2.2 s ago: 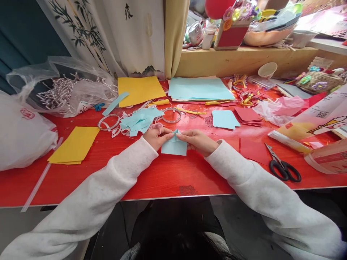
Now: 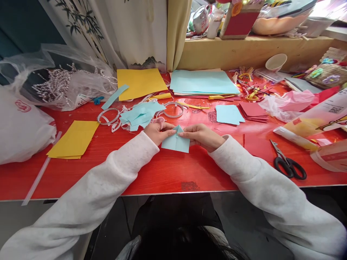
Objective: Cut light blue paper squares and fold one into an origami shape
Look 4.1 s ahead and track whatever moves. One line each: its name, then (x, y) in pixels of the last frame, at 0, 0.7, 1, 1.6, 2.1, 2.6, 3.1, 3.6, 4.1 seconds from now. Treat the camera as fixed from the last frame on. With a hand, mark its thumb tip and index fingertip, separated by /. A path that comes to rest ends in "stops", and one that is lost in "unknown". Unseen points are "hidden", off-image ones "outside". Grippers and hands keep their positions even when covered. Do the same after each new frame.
light blue folded origami paper: (176, 141) (175, 148) (174, 149) (174, 148) (174, 149) (173, 147) stops
left hand: (177, 131)/(176, 128) (181, 132)/(176, 136) (179, 132)/(175, 136) (177, 133)/(174, 135) (176, 134)/(172, 137) (178, 134)/(172, 136) (179, 134)/(173, 136) (178, 135)/(174, 132) (178, 135)/(174, 129)
right hand: (178, 134)/(178, 138) (175, 142)/(179, 146) (175, 145)/(181, 147) (175, 140)/(176, 145) (175, 142)/(174, 145) (175, 140)/(177, 144) (176, 142)/(177, 145) (175, 137)/(180, 142) (176, 136)/(180, 141)

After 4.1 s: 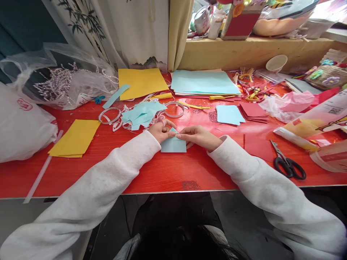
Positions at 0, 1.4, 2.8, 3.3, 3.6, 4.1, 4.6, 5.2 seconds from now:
light blue folded origami paper: (173, 144) (174, 144) (186, 128) (186, 130) (186, 130) (184, 132) stops
left hand: (179, 134)/(175, 129) (177, 131)/(172, 129) (179, 132)/(178, 125) (181, 139)/(182, 131) (180, 132)/(177, 132) (179, 129)/(174, 130) stops
right hand: (177, 136)/(181, 141) (179, 139)/(179, 140) (187, 117)/(189, 127) (185, 124)/(183, 126) (183, 128)/(181, 128) (182, 130)/(179, 131) (181, 132)/(179, 135) (182, 125)/(180, 132)

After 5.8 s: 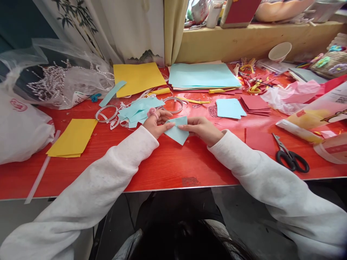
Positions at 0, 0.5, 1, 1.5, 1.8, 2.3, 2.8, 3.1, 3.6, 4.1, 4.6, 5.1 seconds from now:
light blue folded origami paper: (178, 131) (174, 133) (173, 133) (172, 134) (172, 132) (172, 132) (173, 133) (176, 136) (178, 141) (180, 139) (182, 136) (180, 138)
left hand: (176, 125)/(172, 117) (177, 124)/(174, 119) (173, 125)/(177, 120) (177, 124)/(178, 122) (175, 121)/(175, 119) (175, 123)/(175, 119) (175, 124)/(176, 120) (177, 127)/(177, 128) (180, 132)/(178, 134) (182, 139)/(177, 140) (181, 140)/(173, 143) (182, 135)/(171, 141)
right hand: (179, 126)/(176, 125) (181, 123)/(180, 122) (181, 124)/(177, 124) (181, 123)/(179, 126) (179, 125)/(179, 127) (180, 122)/(180, 128) (180, 121)/(180, 131) (181, 122)/(181, 128) (178, 127)/(180, 129) (180, 124)/(182, 129) (182, 122)/(184, 127) (178, 128)/(181, 129)

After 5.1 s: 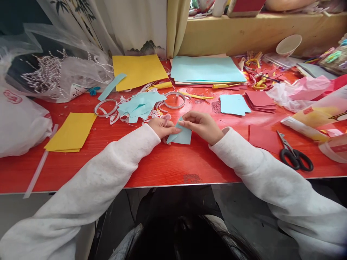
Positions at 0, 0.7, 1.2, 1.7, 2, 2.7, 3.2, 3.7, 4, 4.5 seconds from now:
light blue folded origami paper: (182, 134) (177, 136) (176, 135) (179, 128) (180, 127) (182, 133) (183, 136) (182, 137) stops
left hand: (184, 131)/(172, 137) (182, 126)/(170, 127) (181, 121)/(168, 122) (177, 122)/(175, 115) (177, 119)/(175, 115) (177, 124)/(178, 121) (179, 122)/(178, 119) (177, 124)/(179, 121) (177, 119)/(176, 119) (177, 121)/(174, 123)
right hand: (180, 123)/(183, 125) (177, 133)/(187, 134) (177, 130)/(178, 131) (184, 116)/(179, 120) (184, 114)/(176, 121) (179, 127)/(174, 130) (177, 130)/(174, 132) (176, 128)/(182, 137) (176, 127)/(186, 135) (175, 130)/(184, 138)

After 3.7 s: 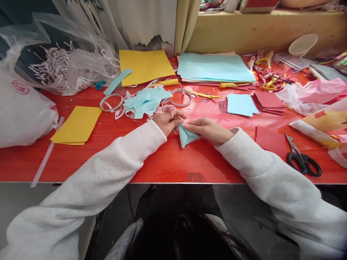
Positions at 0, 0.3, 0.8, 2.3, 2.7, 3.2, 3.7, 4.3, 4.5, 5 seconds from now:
left hand: (184, 121)/(185, 119) (183, 117)/(182, 116) (183, 119)/(180, 121) (185, 129)/(187, 121) (183, 130)/(189, 121) (186, 122)/(185, 122) (186, 121)/(182, 124) (182, 119)/(180, 124) (183, 118)/(180, 123) (186, 122)/(181, 122)
right hand: (182, 126)/(188, 135) (182, 125)/(192, 134) (182, 128)/(190, 136) (183, 127)/(190, 135) (183, 129)/(190, 137) (182, 129)/(189, 136) (182, 134)/(188, 139) (184, 135)/(177, 136) (185, 134)/(176, 134) (181, 136)/(181, 137)

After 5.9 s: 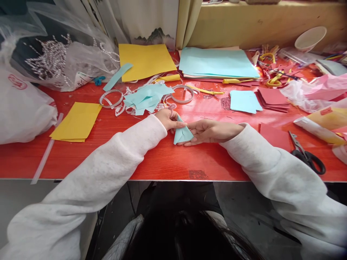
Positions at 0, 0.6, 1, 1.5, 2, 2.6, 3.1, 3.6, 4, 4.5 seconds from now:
light blue folded origami paper: (182, 133) (185, 135) (188, 136) (189, 136) (188, 136) (185, 130) (192, 119) (188, 118) (188, 120) (188, 121)
left hand: (186, 125)/(181, 126) (191, 123)/(181, 125) (192, 117)/(182, 126) (193, 115)/(183, 121) (189, 121)/(183, 123) (187, 115)/(181, 114) (185, 126)/(187, 124) (186, 123)/(181, 123) stops
right hand: (191, 142)/(176, 135) (181, 134)/(179, 140) (181, 138)/(181, 143) (182, 137)/(182, 142) (182, 136)/(181, 140) (186, 130)/(178, 129) (190, 119)/(186, 120) (188, 129)/(181, 122) (187, 129)/(181, 125) (187, 130)/(181, 126)

